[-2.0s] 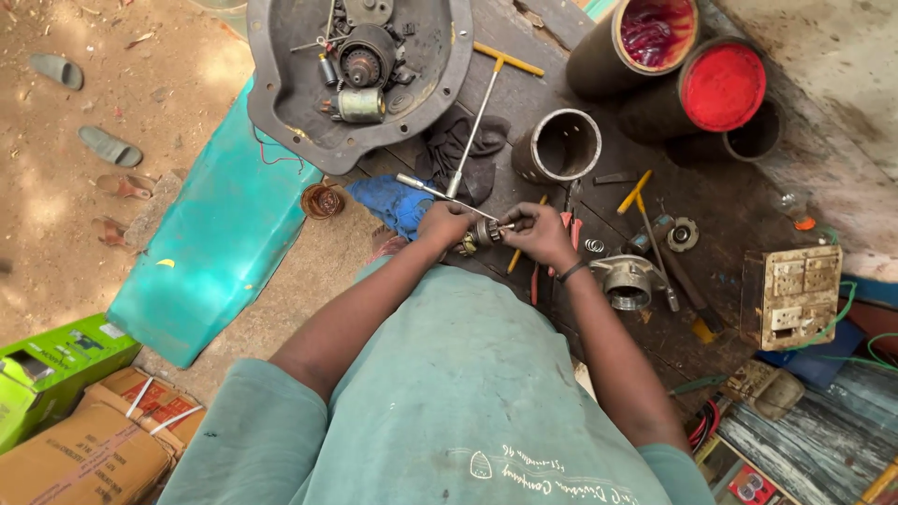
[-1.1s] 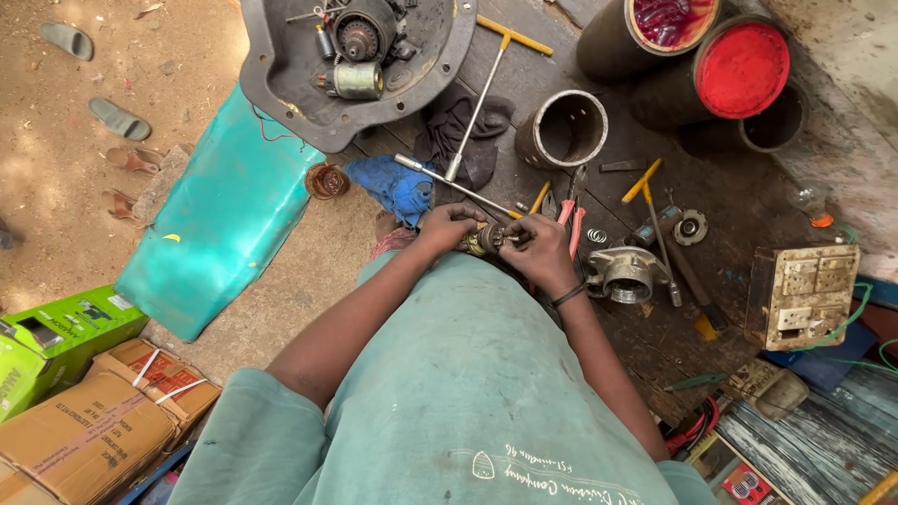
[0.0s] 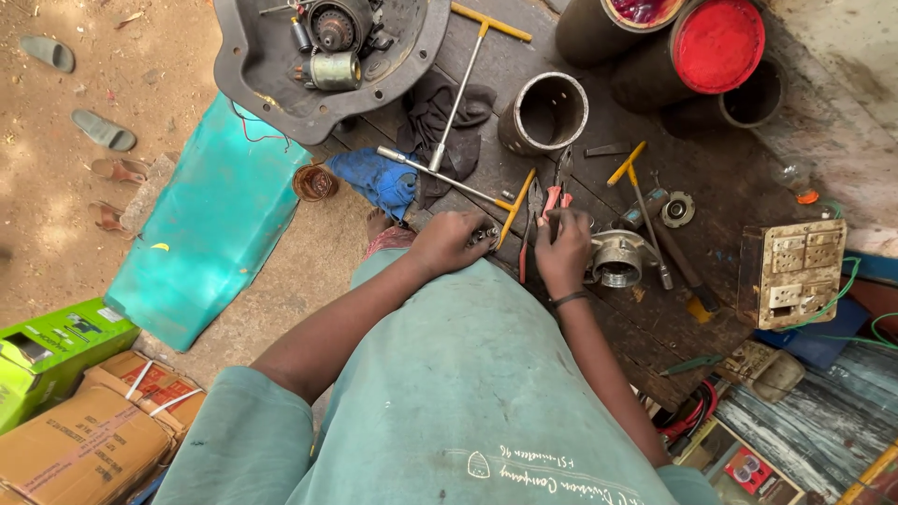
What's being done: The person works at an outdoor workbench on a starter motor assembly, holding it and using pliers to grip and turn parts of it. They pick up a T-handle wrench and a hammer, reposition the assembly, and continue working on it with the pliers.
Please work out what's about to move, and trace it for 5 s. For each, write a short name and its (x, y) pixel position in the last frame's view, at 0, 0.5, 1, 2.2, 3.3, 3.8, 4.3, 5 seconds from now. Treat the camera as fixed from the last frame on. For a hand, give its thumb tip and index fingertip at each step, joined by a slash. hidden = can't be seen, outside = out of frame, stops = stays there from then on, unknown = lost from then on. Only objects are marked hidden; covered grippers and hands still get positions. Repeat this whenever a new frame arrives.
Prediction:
pliers with two red handles: (560, 192) (563, 199) (523, 268) (505, 279) (498, 264) (498, 272) (501, 276) (489, 276)
left hand: (490, 243)/(487, 227) (479, 237)/(473, 219) (470, 239)/(467, 221) (471, 238)/(464, 223) (471, 241)/(466, 221) (472, 243)/(470, 224) (470, 240)/(467, 224) (459, 233)/(465, 218)
right hand: (537, 221)/(548, 215) (548, 220)/(567, 213) (540, 279)/(531, 284) (523, 272)/(508, 286) (504, 289)/(514, 287) (504, 295)/(511, 294) (503, 296)/(511, 301) (487, 293)/(490, 295)

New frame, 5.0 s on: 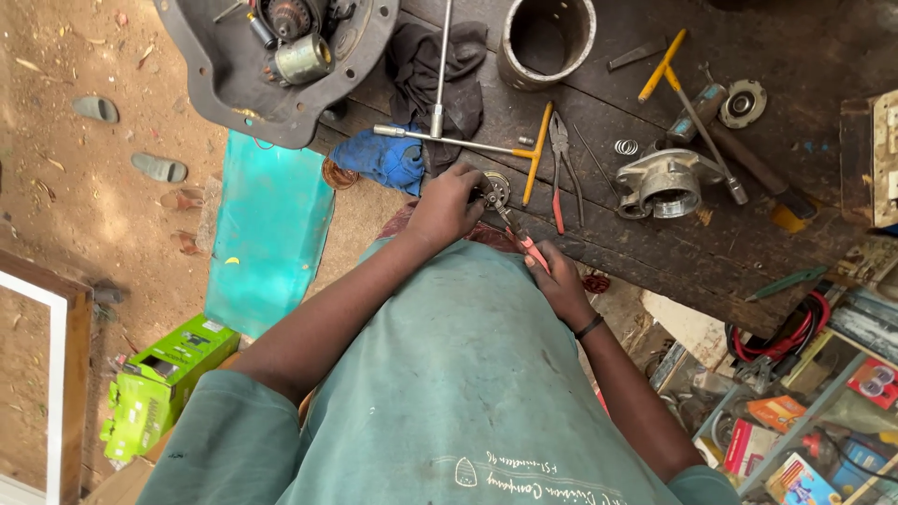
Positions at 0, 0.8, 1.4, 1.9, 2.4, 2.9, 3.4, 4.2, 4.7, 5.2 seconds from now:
starter motor drive gear assembly: (492, 189) (490, 189) (490, 187) (489, 179) (488, 178) (486, 176) (490, 178) (465, 183) (470, 181) (474, 155)
pliers with two red handles: (523, 240) (516, 237) (514, 233) (509, 222) (509, 226) (528, 228) (576, 144) (568, 143) (561, 151) (561, 151)
larger yellow T-handle socket wrench: (699, 123) (699, 123) (699, 123) (699, 123) (699, 123) (699, 123) (699, 123) (699, 123) (694, 99) (641, 62)
left hand: (480, 204)/(483, 186) (477, 204)/(479, 189) (477, 200)/(477, 188) (477, 190)/(475, 180) (478, 187)/(477, 178) (478, 187)/(477, 179) (493, 192)/(480, 175) (469, 201)/(451, 183) (474, 196)/(455, 168) (476, 182)/(460, 152)
right hand: (527, 257)/(532, 257) (511, 250)/(527, 241) (505, 248)/(523, 243) (502, 242)/(520, 237) (501, 238)/(518, 237) (517, 244)/(522, 240) (555, 167)/(574, 142) (571, 146)/(576, 135) (699, 103)/(711, 92) (634, 71)/(629, 39)

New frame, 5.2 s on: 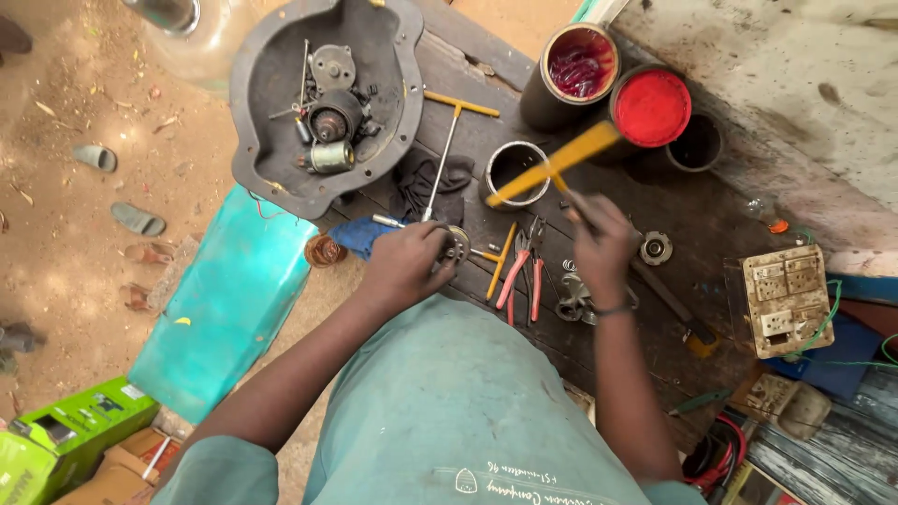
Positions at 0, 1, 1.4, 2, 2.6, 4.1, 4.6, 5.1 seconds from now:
starter motor drive gear assembly: (453, 245) (372, 227) (327, 250) (349, 235) (470, 176) (528, 135) (531, 142) (532, 151)
larger yellow T-handle socket wrench: (578, 208) (519, 153) (521, 159) (521, 159) (523, 155) (534, 161) (531, 151) (537, 147)
slim yellow T-handle socket wrench: (443, 157) (443, 157) (438, 145) (428, 198) (506, 174) (507, 179) stops
left hand: (451, 265)/(443, 241) (371, 249)/(363, 224) (324, 271)/(318, 246) (342, 250)/(345, 224) (468, 187)/(471, 167) (515, 144)/(522, 125) (518, 150)/(522, 133) (523, 157)/(525, 144)
right hand: (571, 212)/(569, 191) (481, 156)/(485, 135) (411, 199)/(431, 184) (447, 239)/(448, 226) (530, 197)/(539, 197) (537, 191)/(550, 191) stops

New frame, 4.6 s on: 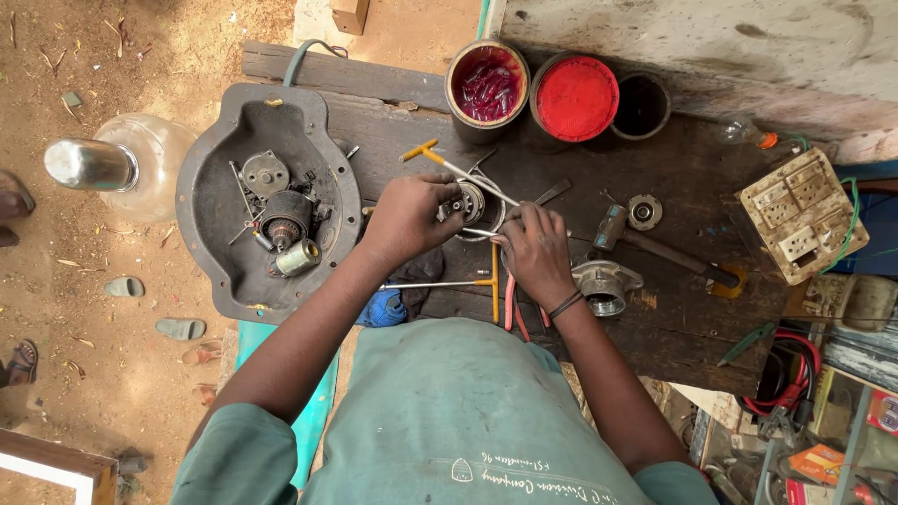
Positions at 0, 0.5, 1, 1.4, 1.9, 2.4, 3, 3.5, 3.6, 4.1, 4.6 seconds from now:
larger yellow T-handle socket wrench: (481, 185) (486, 176) (494, 188) (485, 201) (479, 215) (479, 208) (479, 205) (484, 197) (482, 197) (475, 213) (473, 216)
slim yellow T-handle socket wrench: (469, 230) (471, 227) (466, 232) (466, 242) (451, 230) (443, 225) (470, 232) stops
right hand: (494, 240)/(507, 231) (493, 233)/(506, 225) (503, 243)/(513, 242) (494, 253)/(507, 249) (479, 244)/(504, 208) (478, 238)/(503, 219) (479, 243)/(503, 221) (482, 247)/(498, 235) (480, 247)/(498, 235) (478, 249)/(496, 228) (477, 246)/(489, 214)

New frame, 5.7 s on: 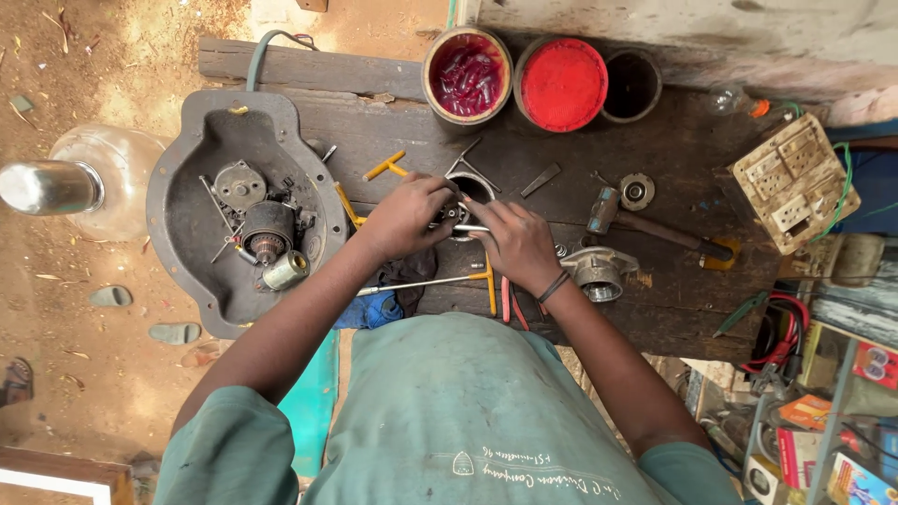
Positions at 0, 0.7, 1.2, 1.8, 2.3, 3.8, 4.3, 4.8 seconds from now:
larger yellow T-handle socket wrench: (463, 208) (467, 213) (466, 211) (476, 209) (473, 212) (479, 182) (485, 203) (484, 200)
slim yellow T-handle socket wrench: (460, 227) (458, 232) (371, 226) (457, 238) (461, 237) (453, 297) stops
right hand: (474, 236)/(465, 200) (470, 231)/(460, 205) (445, 219)/(456, 211) (447, 249)/(469, 224) (463, 246)/(476, 235) (497, 224)/(500, 196) (495, 226)/(494, 210) (503, 223)/(503, 211)

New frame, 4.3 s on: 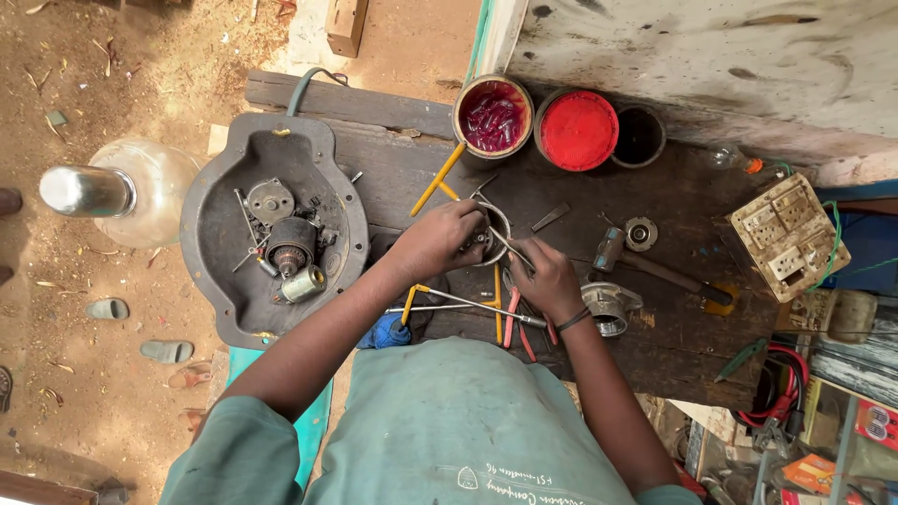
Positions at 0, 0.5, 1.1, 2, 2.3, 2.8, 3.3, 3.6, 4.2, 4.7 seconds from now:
starter motor drive gear assembly: (480, 238) (478, 243) (478, 300) outside outside outside outside outside outside outside
left hand: (479, 253)/(480, 226) (473, 267)/(474, 234) (474, 333)/(474, 285) outside outside outside outside outside outside outside
right hand: (511, 255)/(511, 241) (519, 253)/(520, 242) (463, 331)/(478, 257) outside/(449, 489) outside outside outside outside outside outside

